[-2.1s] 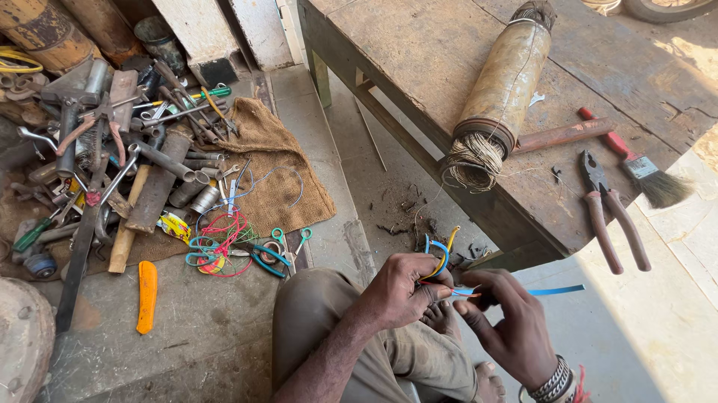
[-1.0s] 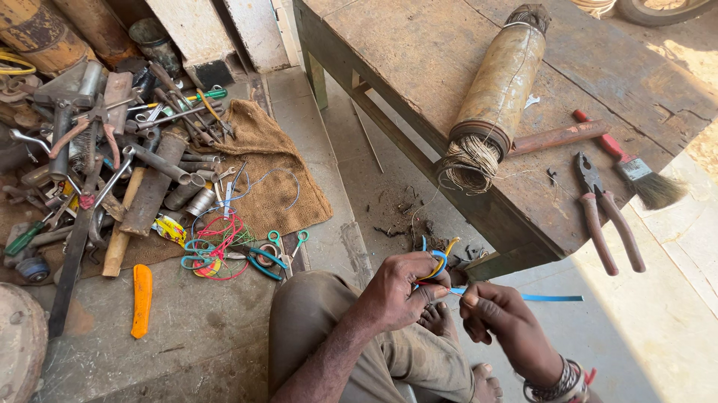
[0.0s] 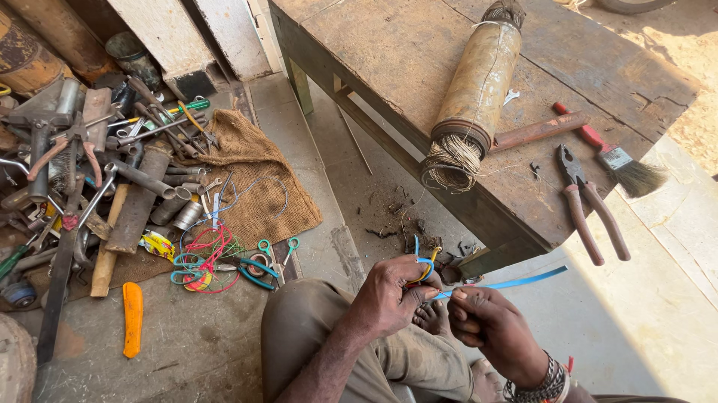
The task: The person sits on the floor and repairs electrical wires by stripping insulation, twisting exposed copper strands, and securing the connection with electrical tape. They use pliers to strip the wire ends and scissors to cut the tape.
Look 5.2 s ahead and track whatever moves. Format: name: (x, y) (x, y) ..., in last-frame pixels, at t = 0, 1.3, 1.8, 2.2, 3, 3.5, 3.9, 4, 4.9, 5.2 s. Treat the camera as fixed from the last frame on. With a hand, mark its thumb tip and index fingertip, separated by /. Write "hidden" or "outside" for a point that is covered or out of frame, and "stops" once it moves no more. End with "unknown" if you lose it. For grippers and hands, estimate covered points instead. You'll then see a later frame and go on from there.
blue three-core cable: (449, 293) (415, 327) (419, 330) (420, 326) (457, 347) (448, 346) (445, 343) (445, 343) (473, 296) (467, 308)
thin white motor lead wire: (501, 169) (511, 208) (495, 233) (513, 228) (464, 223) (457, 224) (453, 210) (452, 204) (437, 197) (435, 200)
left hand: (433, 290)/(433, 285) (386, 239)/(401, 242) (377, 241)/(387, 242) (391, 248)/(405, 245) (462, 286)/(435, 289) (486, 356)/(450, 278) (448, 275)/(464, 261) (448, 261)/(457, 258) (444, 248)/(436, 254) (459, 248)/(457, 242)
right hand: (458, 300)/(466, 314) (519, 230)/(515, 234) (478, 308)/(470, 314) (515, 306)/(528, 311) (476, 275)/(460, 274) (456, 281)/(447, 283) (454, 279)/(442, 283) (454, 278)/(442, 281) (415, 348)/(406, 344) (407, 372)/(400, 370)

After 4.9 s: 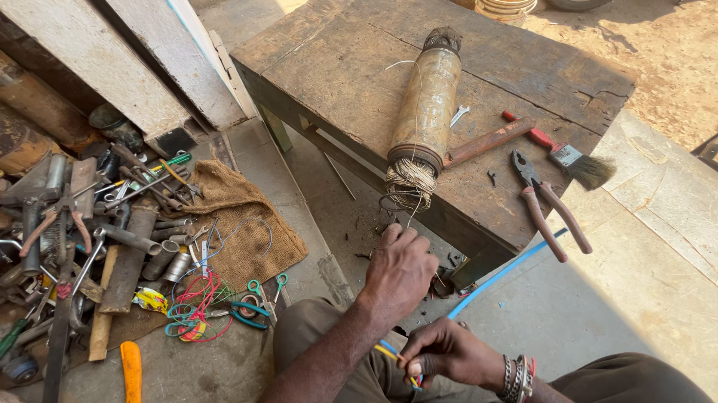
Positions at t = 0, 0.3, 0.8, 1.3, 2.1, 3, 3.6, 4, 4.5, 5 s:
blue three-core cable: (460, 307) (454, 321) (455, 345) (440, 328) (440, 330) (421, 337) stops
large teal-handled scissors: (196, 318) (196, 318) (196, 318) (196, 318) (196, 318) (196, 318) (191, 316) (120, 316) (394, 350) (432, 334)
thin white motor lead wire: (412, 215) (411, 218) (415, 220) (419, 225) (415, 227) hidden hidden hidden (445, 247) (445, 247)
left hand: (426, 264)/(419, 271) (440, 262)/(438, 255) (446, 258)/(442, 250) (450, 271)/(449, 259) (452, 267)/(449, 259) (282, 311)/(251, 317) (169, 320)/(144, 324) (129, 301)/(115, 302) (375, 354)/(367, 341) (443, 333)/(422, 319)
right hand: (408, 369)/(400, 365) (403, 394)/(397, 394) (466, 284)/(458, 276) (478, 275)/(466, 267) (473, 280)/(464, 272) (429, 317)/(424, 296) (412, 335)/(403, 307) (417, 337)/(405, 304) (412, 346)/(410, 323) (435, 354)/(428, 324)

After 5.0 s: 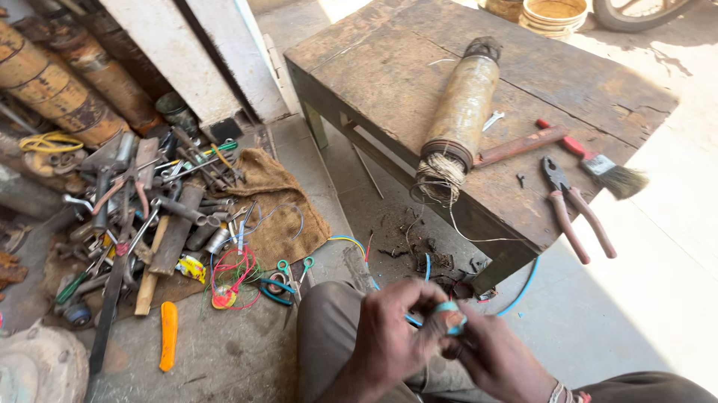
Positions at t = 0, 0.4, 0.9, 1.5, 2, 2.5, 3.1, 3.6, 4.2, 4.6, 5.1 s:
large teal-handled scissors: (449, 320) (552, 288) (538, 280) (553, 296) (545, 300) (548, 288) (524, 308) (501, 313) (510, 345) (510, 341) (594, 341)
thin white motor lead wire: (469, 238) (456, 225) (461, 239) (474, 243) (473, 241) (469, 242) stops
thin white motor lead wire: (413, 222) (416, 216) (420, 209) (419, 265) (420, 272) (406, 263) (420, 254) (431, 258) (431, 244) (431, 243) (426, 233)
left hand: (460, 314)/(441, 302) (494, 264)/(494, 245) (434, 215)/(422, 195) (404, 329)/(411, 334) (401, 360)/(406, 371) (384, 357)/(376, 346) (412, 309)/(412, 288) (440, 342)/(443, 328) (465, 330)/(464, 322) (464, 331)/(464, 326) (441, 281)/(435, 288)
right hand: (450, 344)/(445, 315) (529, 262)/(534, 241) (520, 252)/(511, 241) (539, 267)/(532, 257) (528, 271)/(522, 255) (534, 260)/(527, 255) (500, 281)/(498, 285) (490, 333)/(489, 336) (464, 348)/(498, 331) (465, 345)/(497, 330) (558, 331)/(565, 342)

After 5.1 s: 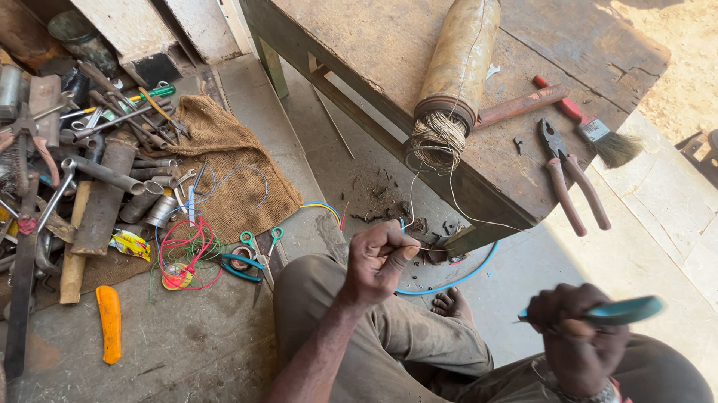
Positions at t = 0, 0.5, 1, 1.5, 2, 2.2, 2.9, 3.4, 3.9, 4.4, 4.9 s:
blue three-core cable: (432, 291) (432, 291) (432, 291) (432, 291) (432, 291) (432, 291) (432, 291) (432, 291) (401, 311) (399, 283) (429, 332)
large teal-handled scissors: (589, 315) (467, 307) (482, 299) (481, 275) (491, 277) (556, 277) (559, 275) (507, 257) (528, 270) (499, 262) (465, 286)
thin white motor lead wire: (412, 201) (413, 210) (415, 211) (410, 202) (412, 194) (407, 189) (399, 196) (398, 232) stops
left hand: (432, 255)/(425, 262) (444, 290)/(456, 280) (443, 286)/(441, 283) (431, 281)/(436, 277) (433, 259)/(434, 256) (416, 237)/(415, 236) (411, 243)/(406, 243) (329, 341)/(327, 338) (353, 180)/(340, 165) (375, 222)/(372, 218) (392, 337)/(384, 341)
right hand: (555, 307)/(556, 314) (470, 285)/(454, 288) (493, 271)/(482, 286) (459, 287)/(466, 270) (461, 287)/(481, 276) (516, 274)/(532, 282) (562, 244)/(552, 270) (481, 247)/(486, 253) (502, 282)/(506, 264) (467, 265)/(472, 263) (440, 287)/(440, 270)

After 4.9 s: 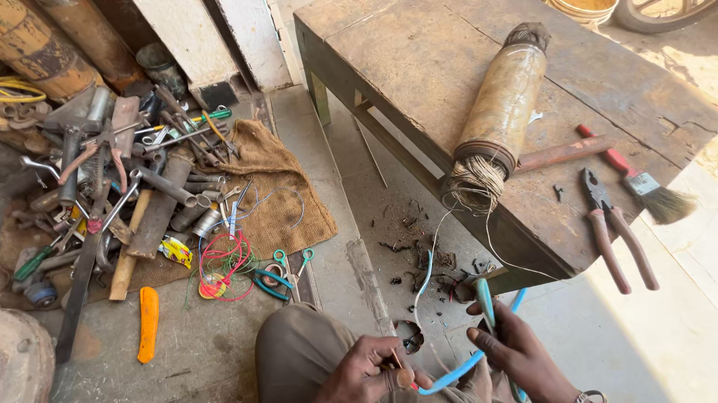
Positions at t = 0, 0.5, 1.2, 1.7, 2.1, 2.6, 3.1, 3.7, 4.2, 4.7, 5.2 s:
blue three-core cable: (454, 375) (512, 387) outside (507, 337) outside outside (494, 355) (457, 345) (457, 349) stops
large teal-handled scissors: (494, 330) (566, 188) (573, 214) stops
thin white motor lead wire: (429, 274) (429, 274) (429, 274) (429, 250) (429, 264) (429, 264) (440, 221) (439, 232) stops
left hand: (414, 375)/(405, 378) (434, 376)/(424, 383) (460, 387)/(456, 361) (422, 306)/(417, 306) outside/(434, 335) (418, 353)/(434, 337) (454, 257)/(453, 250) (467, 287)/(471, 277) stops
right hand: (466, 328)/(467, 310) (538, 197)/(560, 194) (468, 386)/(450, 346) (493, 385)/(484, 391) (470, 366)/(460, 365) (487, 348)/(474, 344) (500, 303)/(478, 285) (493, 290)/(480, 280) (490, 293)/(478, 285) (493, 292)/(479, 283) (488, 294)/(476, 289)

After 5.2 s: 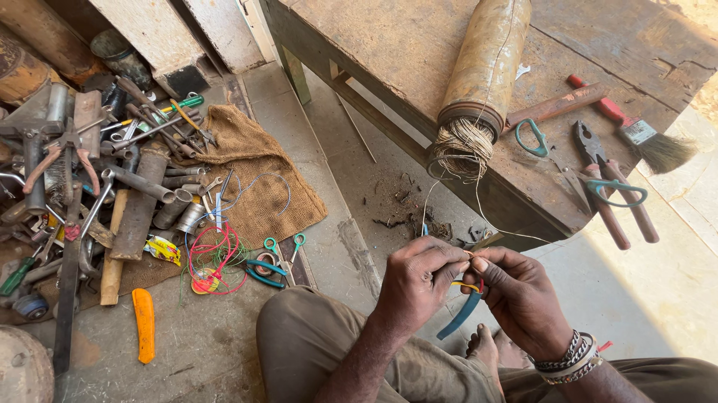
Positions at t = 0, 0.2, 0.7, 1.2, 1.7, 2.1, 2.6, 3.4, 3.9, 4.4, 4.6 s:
left hand: (465, 260)/(463, 251) (449, 289)/(442, 250) (456, 268)/(459, 249) (458, 268)/(457, 247) (457, 279)/(465, 254) (457, 274)/(456, 261) (453, 287)/(452, 276) (447, 273)/(452, 256) (444, 266)/(452, 260) (449, 264)/(447, 279) (441, 267)/(436, 248)
right hand: (484, 262)/(472, 258) (482, 260)/(470, 254) (476, 267)/(463, 261) (479, 265)/(464, 259) (476, 270)/(465, 263) (473, 273)/(466, 261) (469, 276)/(461, 270) (467, 267)/(462, 262) (470, 261)/(463, 256) (456, 278)/(453, 274) (461, 270)/(456, 266)

